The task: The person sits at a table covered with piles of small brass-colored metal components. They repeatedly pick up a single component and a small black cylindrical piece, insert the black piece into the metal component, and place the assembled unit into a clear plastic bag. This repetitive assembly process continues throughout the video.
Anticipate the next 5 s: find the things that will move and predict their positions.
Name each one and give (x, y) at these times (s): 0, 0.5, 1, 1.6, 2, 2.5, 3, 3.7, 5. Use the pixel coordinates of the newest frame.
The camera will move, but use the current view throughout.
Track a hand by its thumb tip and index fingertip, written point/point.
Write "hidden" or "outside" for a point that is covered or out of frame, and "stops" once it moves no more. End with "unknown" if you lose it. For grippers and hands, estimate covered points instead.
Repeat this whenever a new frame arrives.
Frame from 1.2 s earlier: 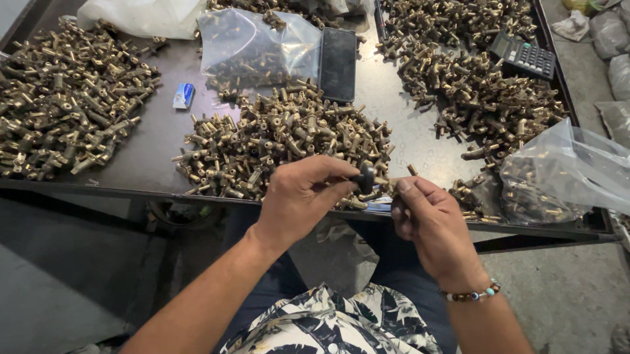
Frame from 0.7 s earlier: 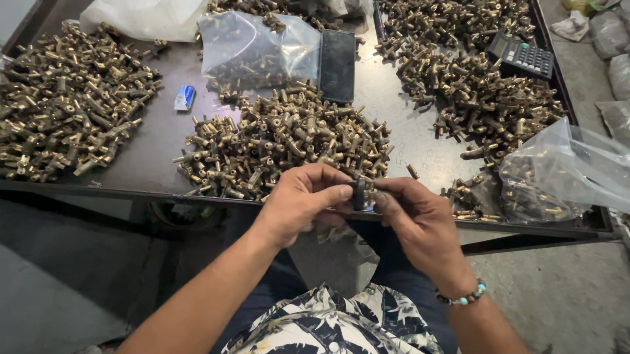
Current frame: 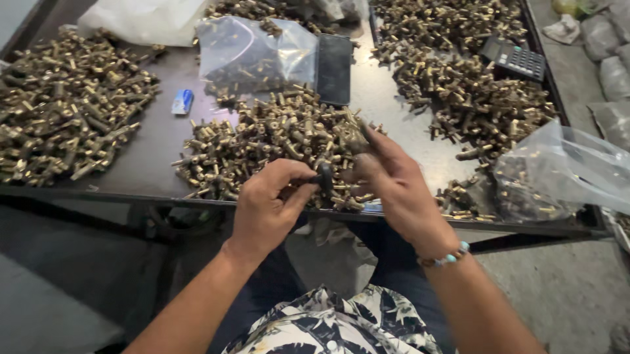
black cylindrical piece: (324, 180) (339, 190) (349, 200) (357, 201) (356, 185) (349, 190) (337, 198) (305, 181) (320, 182)
small brass valve stem: hidden hidden hidden (429, 175) (385, 187) (368, 192) (353, 200) hidden hidden
left hand: (314, 186)/(311, 174) (327, 196)/(324, 183) (338, 208)/(337, 195) (344, 207)/(342, 194) (342, 193)/(344, 179) (334, 197)/(337, 182) (324, 196)/(329, 188) (295, 192)/(293, 180) (309, 189)/(306, 176)
right hand: (364, 158)/(361, 143) (458, 196)/(444, 179) (444, 193)/(429, 175) (426, 182)/(433, 175) (391, 194)/(386, 184) (377, 194)/(370, 195) (356, 210)/(358, 197) (341, 154)/(353, 118) (420, 172)/(423, 162)

